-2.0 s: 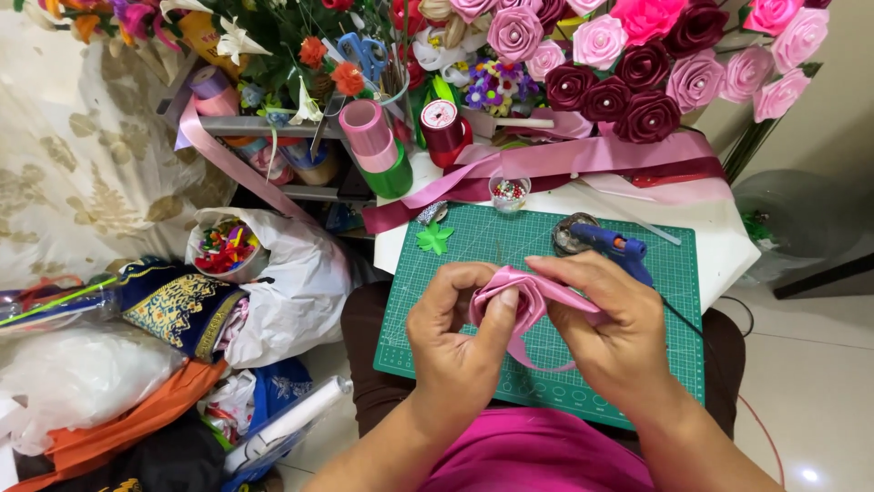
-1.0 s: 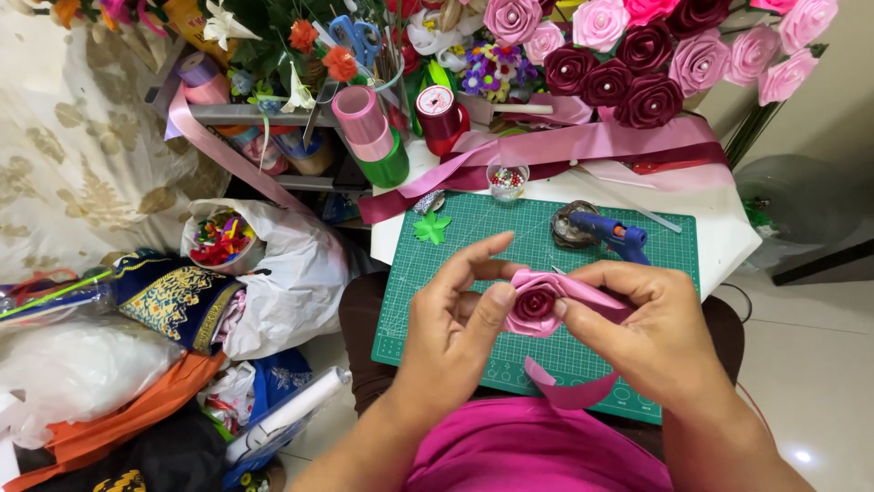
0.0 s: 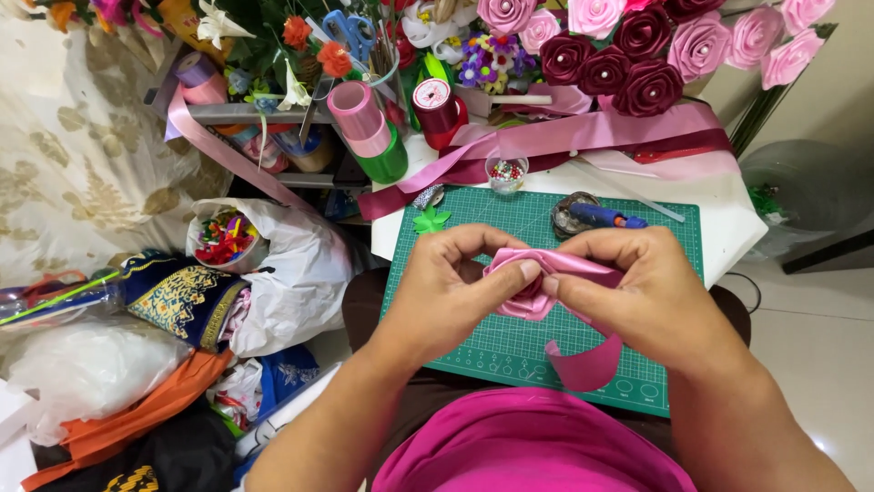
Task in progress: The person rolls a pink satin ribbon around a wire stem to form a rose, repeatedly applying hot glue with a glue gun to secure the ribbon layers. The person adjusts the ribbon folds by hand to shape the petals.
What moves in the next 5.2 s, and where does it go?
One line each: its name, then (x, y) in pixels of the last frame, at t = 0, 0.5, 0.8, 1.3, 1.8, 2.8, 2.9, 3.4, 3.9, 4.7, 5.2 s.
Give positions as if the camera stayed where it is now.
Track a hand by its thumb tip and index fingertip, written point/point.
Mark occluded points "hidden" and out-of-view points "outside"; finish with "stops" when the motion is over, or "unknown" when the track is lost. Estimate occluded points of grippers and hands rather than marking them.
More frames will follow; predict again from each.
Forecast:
pink satin ribbon rose on a wire stem: (524, 283) (500, 253) (438, 234) (435, 210) (443, 209) (448, 211) (448, 210) (448, 208) (441, 202) (503, 237) (532, 263)
blue hot glue gun: (610, 219) (610, 219) (610, 219) (616, 220) (611, 218) (576, 220) (577, 221) (581, 223) (624, 220) hidden hidden
left hand: (534, 268)/(532, 265) (505, 231)/(502, 237) (439, 219)/(447, 225) (436, 199)/(432, 209) (445, 196)/(440, 206) (449, 197)/(451, 202) (450, 197)/(452, 202) (451, 194)/(452, 200) (443, 183)/(446, 192) (512, 210)/(494, 220) (548, 242)/(536, 249)
right hand: (542, 282)/(539, 281) (576, 263)/(565, 267) (614, 269)/(619, 252) (608, 246)/(621, 232) (584, 260)/(587, 308) (566, 255)/(573, 295) (565, 256)/(573, 296) (571, 257)/(581, 292) (617, 242)/(629, 233) (555, 269)/(533, 204) (566, 273)/(549, 270)

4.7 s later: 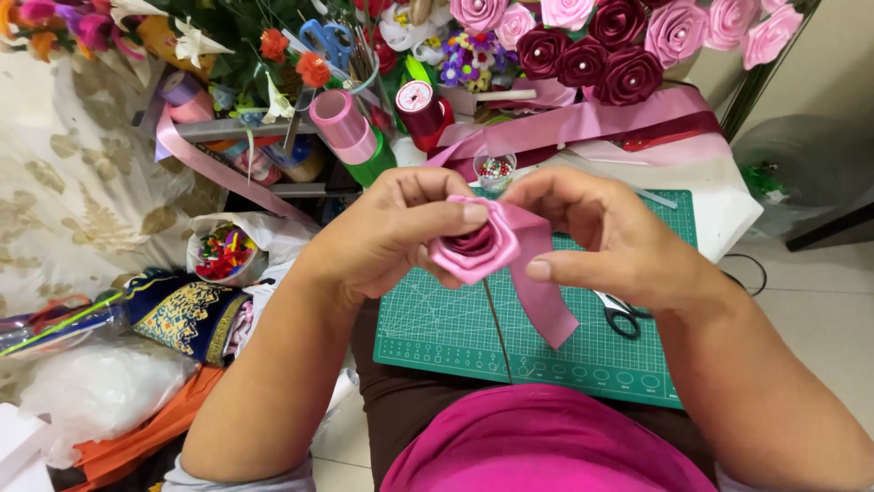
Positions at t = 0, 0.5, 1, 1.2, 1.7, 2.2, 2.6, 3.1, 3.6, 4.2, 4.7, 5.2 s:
pink satin ribbon rose on a wire stem: (475, 241) (506, 265) (517, 288) (513, 291) (508, 299) (490, 270) (488, 264) (476, 262) (478, 311) (497, 308) (512, 302) (529, 307)
left hand: (482, 214)/(467, 224) (518, 244)/(508, 252) (520, 275)/(517, 269) (517, 281)/(494, 226) (513, 282)/(509, 291) (490, 249)/(480, 261) (477, 240)/(480, 242) (464, 238)/(467, 243) (478, 285)/(473, 289) (496, 281)/(489, 290) (502, 281)/(506, 290) (487, 284)/(493, 229)
right hand: (528, 271)/(504, 205) (541, 273)/(525, 270) (534, 284)/(529, 286) (533, 287)/(527, 292) (539, 293)/(529, 302) (514, 279)/(518, 196) (516, 216)/(506, 200) (536, 236)/(510, 229) (594, 281)/(589, 220) (532, 292)/(511, 271) (564, 318)/(535, 286) (550, 302)/(542, 288)

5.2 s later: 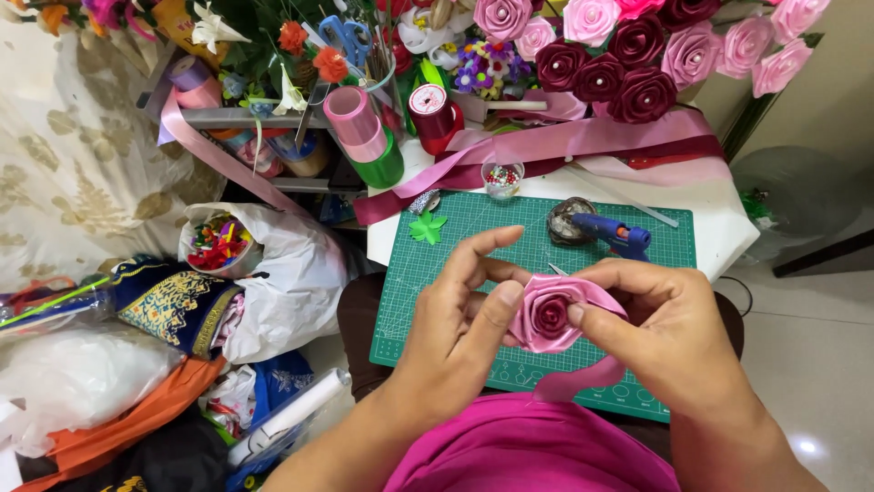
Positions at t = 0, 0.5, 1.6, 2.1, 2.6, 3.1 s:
pink satin ribbon rose on a wire stem: (549, 314) (535, 317) (463, 250) (434, 224) (423, 215) (431, 217)
blue hot glue gun: (615, 234) (615, 234) (615, 234) (615, 234) (625, 218) (592, 226)
left hand: (515, 288)/(518, 235) (538, 305)/(539, 300) (473, 236)/(482, 229) (439, 210)/(451, 204) (425, 202)/(439, 199) (439, 200)/(450, 207)
right hand: (567, 310)/(559, 296) (553, 315)/(541, 295) (592, 263)/(577, 237) (632, 276)/(648, 274) (616, 249)/(618, 257) (567, 282)/(558, 283)

